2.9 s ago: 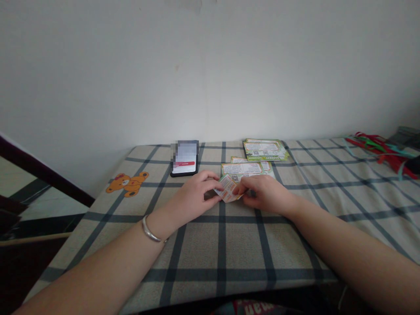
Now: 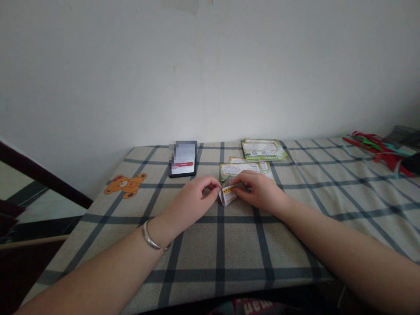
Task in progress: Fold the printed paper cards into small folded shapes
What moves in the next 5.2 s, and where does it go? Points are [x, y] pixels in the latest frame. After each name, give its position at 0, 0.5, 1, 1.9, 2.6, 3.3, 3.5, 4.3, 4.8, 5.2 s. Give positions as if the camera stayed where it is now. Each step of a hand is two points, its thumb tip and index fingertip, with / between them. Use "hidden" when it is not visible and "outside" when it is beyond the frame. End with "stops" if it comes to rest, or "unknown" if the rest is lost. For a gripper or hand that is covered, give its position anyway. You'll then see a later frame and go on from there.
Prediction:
left hand: [218, 189]/[222, 191] [222, 193]/[224, 193] [217, 189]/[219, 187] [217, 188]/[217, 183] [214, 184]/[217, 179] [217, 186]/[217, 184] [216, 188]/[218, 187] [216, 188]/[215, 190] [217, 190]/[217, 190] [215, 191]/[216, 195]
right hand: [237, 190]/[231, 188] [234, 190]/[230, 190] [236, 186]/[236, 179] [233, 187]/[239, 186] [233, 186]/[233, 180] [232, 188]/[234, 184] [232, 189]/[234, 186] stops

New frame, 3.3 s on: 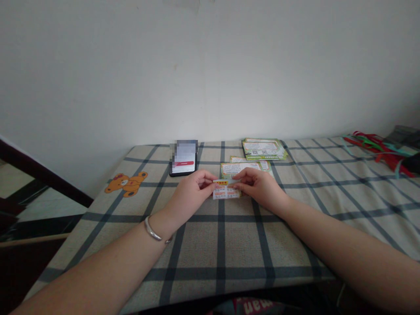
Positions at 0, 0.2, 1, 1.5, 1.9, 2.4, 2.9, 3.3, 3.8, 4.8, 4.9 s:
left hand: [217, 185]/[217, 183] [217, 187]/[218, 186] [216, 187]/[216, 189] [217, 188]/[217, 189] [216, 190]/[217, 194] [216, 193]/[215, 195] [216, 192]/[216, 194] [215, 190]/[216, 193] [217, 198]/[217, 198] [205, 202]/[217, 207] [205, 202]/[217, 208]
right hand: [233, 187]/[235, 183] [233, 188]/[234, 185] [232, 188]/[233, 187] [232, 188]/[233, 186] [232, 188]/[233, 186] [234, 186]/[233, 186] [227, 202]/[219, 202] stops

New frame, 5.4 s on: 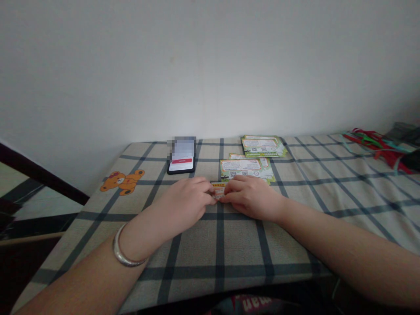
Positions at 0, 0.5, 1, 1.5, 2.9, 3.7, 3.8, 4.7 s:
folded printed paper card: [220, 190] [221, 190] [223, 191] [225, 191] [224, 190] [226, 186] stops
left hand: [205, 201]/[211, 208] [204, 201]/[210, 204] [205, 201]/[209, 204] [206, 201]/[208, 205] [212, 195]/[217, 188] [211, 187]/[221, 176] [211, 186]/[221, 177] [214, 185]/[221, 178]
right hand: [228, 203]/[219, 201] [228, 202]/[221, 202] [238, 201]/[233, 204] [247, 200]/[242, 205] [234, 198]/[233, 188] [234, 185]/[228, 176] [236, 184]/[229, 179] [240, 183]/[236, 185]

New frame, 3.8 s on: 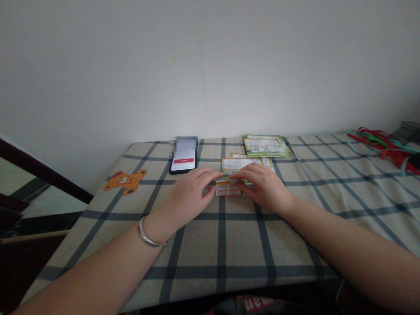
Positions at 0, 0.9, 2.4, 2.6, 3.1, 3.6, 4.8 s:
left hand: [213, 186]/[223, 176] [216, 185]/[223, 178] [213, 186]/[217, 181] [213, 187]/[221, 181] [215, 192]/[222, 183] [219, 197]/[222, 183] [223, 202]/[228, 196]
right hand: [238, 184]/[231, 179] [242, 183]/[238, 185] [244, 196]/[235, 199] [244, 197]/[235, 200] [243, 193]/[234, 196] [236, 187]/[234, 191] [232, 187]/[233, 188]

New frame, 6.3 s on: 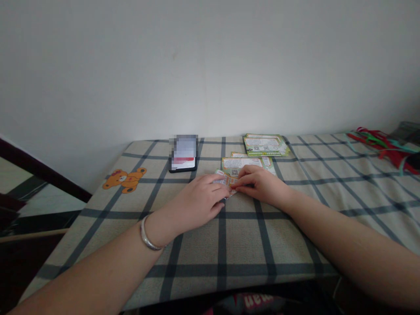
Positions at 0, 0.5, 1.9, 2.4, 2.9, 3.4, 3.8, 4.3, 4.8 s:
right hand: [236, 190]/[231, 189] [237, 190]/[233, 192] [241, 197]/[232, 197] [240, 189]/[233, 191] [240, 189]/[233, 191] [239, 197]/[232, 197] [241, 195]/[233, 197] [248, 190]/[245, 193] [251, 188]/[248, 193]

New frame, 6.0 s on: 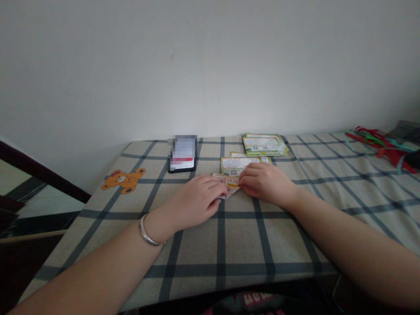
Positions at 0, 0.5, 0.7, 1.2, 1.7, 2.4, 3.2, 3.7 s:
left hand: [219, 199]/[228, 197] [224, 200]/[221, 198] [220, 196]/[218, 196] [217, 190]/[219, 190] [221, 192]/[222, 193] [209, 186]/[214, 186] [215, 181]/[212, 182] [219, 195]/[230, 190]
right hand: [243, 185]/[242, 186] [235, 192]/[235, 194] [235, 195]/[234, 192] [238, 189]/[235, 189] [235, 190]/[234, 189] [244, 179]/[239, 180] [240, 179]/[237, 175] [240, 179]/[238, 174]

